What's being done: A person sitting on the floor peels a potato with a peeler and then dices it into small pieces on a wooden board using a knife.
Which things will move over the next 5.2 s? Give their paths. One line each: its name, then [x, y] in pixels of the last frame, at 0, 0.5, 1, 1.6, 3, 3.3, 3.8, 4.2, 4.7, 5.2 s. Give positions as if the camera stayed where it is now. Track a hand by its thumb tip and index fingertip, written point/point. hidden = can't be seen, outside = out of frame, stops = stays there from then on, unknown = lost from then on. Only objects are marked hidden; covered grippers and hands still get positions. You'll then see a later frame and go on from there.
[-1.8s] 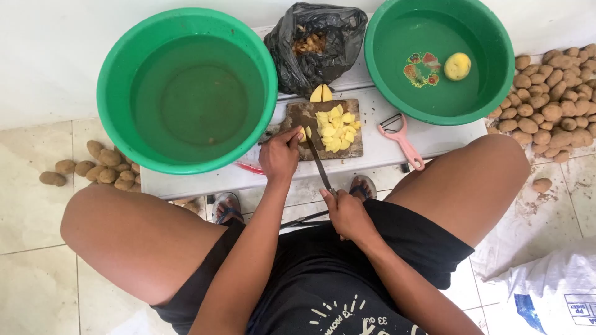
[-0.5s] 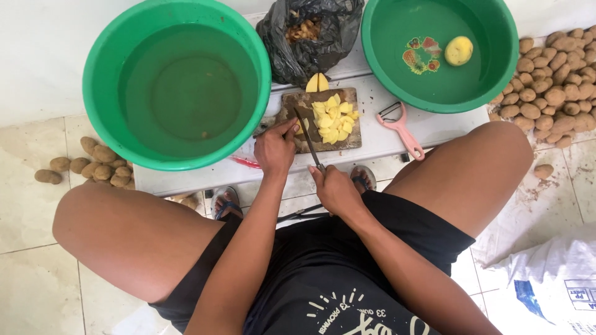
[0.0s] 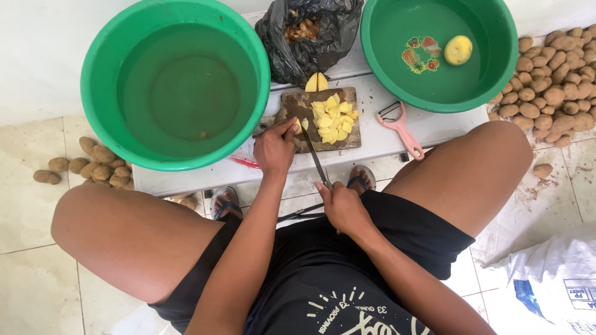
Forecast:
dark-bladed kitchen knife: [318, 165] [320, 152] [313, 151] [312, 150] [315, 161] [322, 170] [316, 159] [315, 157] [310, 150] [318, 165]
right hand: [323, 185]/[331, 197] [325, 174]/[332, 182] [317, 173]/[325, 180] [315, 172]/[324, 183] [313, 182]/[327, 196] [328, 192]/[336, 208] [321, 186]/[330, 188] [320, 181]/[328, 184] [312, 175]/[324, 186] [322, 186]/[329, 198]

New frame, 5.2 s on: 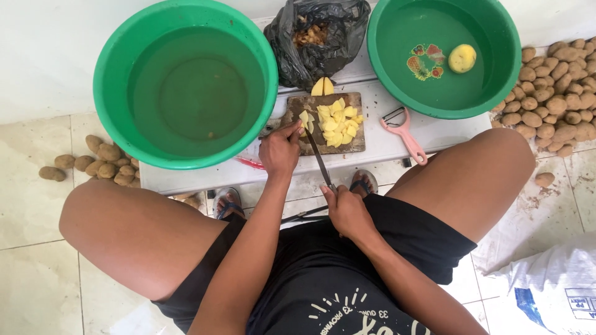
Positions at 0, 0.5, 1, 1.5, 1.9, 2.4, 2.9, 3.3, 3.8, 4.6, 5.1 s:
dark-bladed kitchen knife: [322, 167] [320, 165] [327, 170] [318, 158] [318, 156] [316, 154] [329, 164] [320, 158] [317, 156] [328, 166] [318, 157]
right hand: [326, 188]/[333, 200] [325, 185]/[334, 197] [336, 190]/[343, 197] [323, 181]/[331, 188] [324, 178]/[331, 187] [319, 175]/[329, 189] [334, 187]/[342, 198] [328, 181]/[335, 184] [321, 177]/[330, 184] [332, 187]/[341, 194] [323, 178]/[332, 185]

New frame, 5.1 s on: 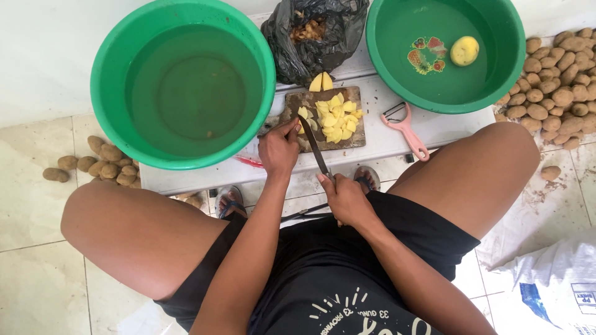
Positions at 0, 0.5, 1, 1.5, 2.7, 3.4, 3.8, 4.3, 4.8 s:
dark-bladed kitchen knife: [318, 155] [314, 153] [322, 169] [320, 160] [323, 169] [321, 164] [332, 163] [320, 144] [318, 151]
right hand: [323, 177]/[332, 183] [317, 173]/[328, 180] [323, 191]/[335, 202] [327, 182]/[336, 185] [330, 189]/[340, 198] [328, 183]/[338, 189] [342, 183]/[348, 191] [320, 165]/[329, 177] [323, 176]/[331, 178]

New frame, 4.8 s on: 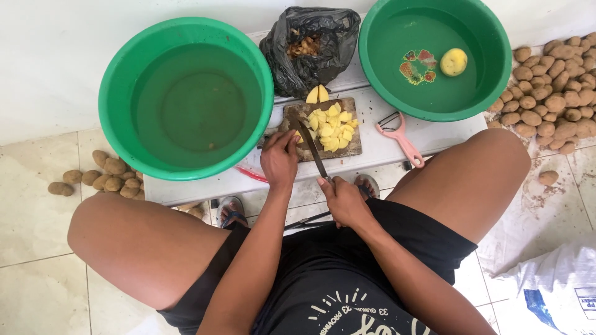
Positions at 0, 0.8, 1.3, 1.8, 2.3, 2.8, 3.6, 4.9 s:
right hand: [322, 184]/[330, 187] [323, 181]/[332, 184] [314, 179]/[328, 191] [322, 192]/[333, 200] [329, 190]/[338, 194] [319, 184]/[329, 188] [314, 180]/[328, 191] [325, 183]/[333, 197]

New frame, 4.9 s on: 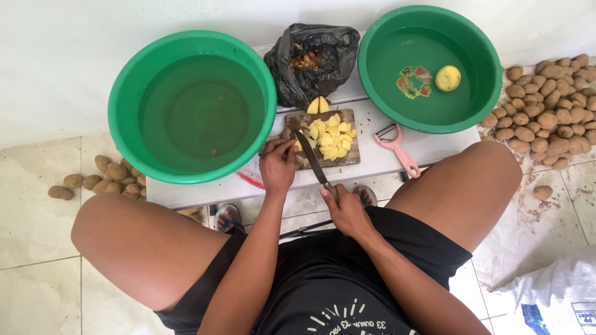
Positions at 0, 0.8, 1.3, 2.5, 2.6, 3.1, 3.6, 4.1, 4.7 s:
right hand: [324, 189]/[332, 204] [319, 189]/[330, 189] [317, 190]/[326, 196] [315, 186]/[328, 191] [315, 186]/[327, 190] [315, 185]/[329, 191] [326, 187]/[334, 192] [318, 189]/[329, 193] [319, 188]/[328, 193]

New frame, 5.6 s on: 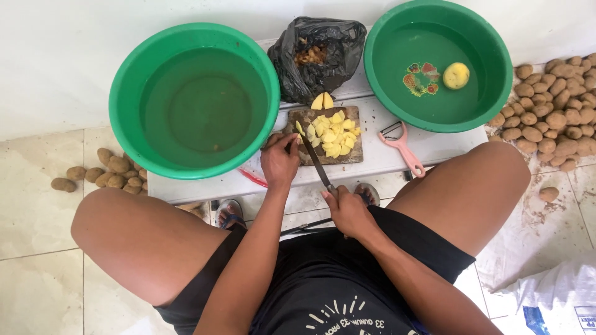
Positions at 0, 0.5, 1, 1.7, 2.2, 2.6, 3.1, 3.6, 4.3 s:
dark-bladed kitchen knife: [319, 168] [319, 165] [318, 163] [318, 169] [329, 176] [316, 165] [312, 161] [324, 172] [313, 166]
right hand: [324, 193]/[335, 203] [324, 186]/[331, 191] [323, 184]/[331, 187] [322, 189]/[332, 194] [335, 200]/[343, 203] [322, 187]/[330, 191] [312, 183]/[325, 191] [329, 195]/[336, 202] [316, 187]/[325, 196]

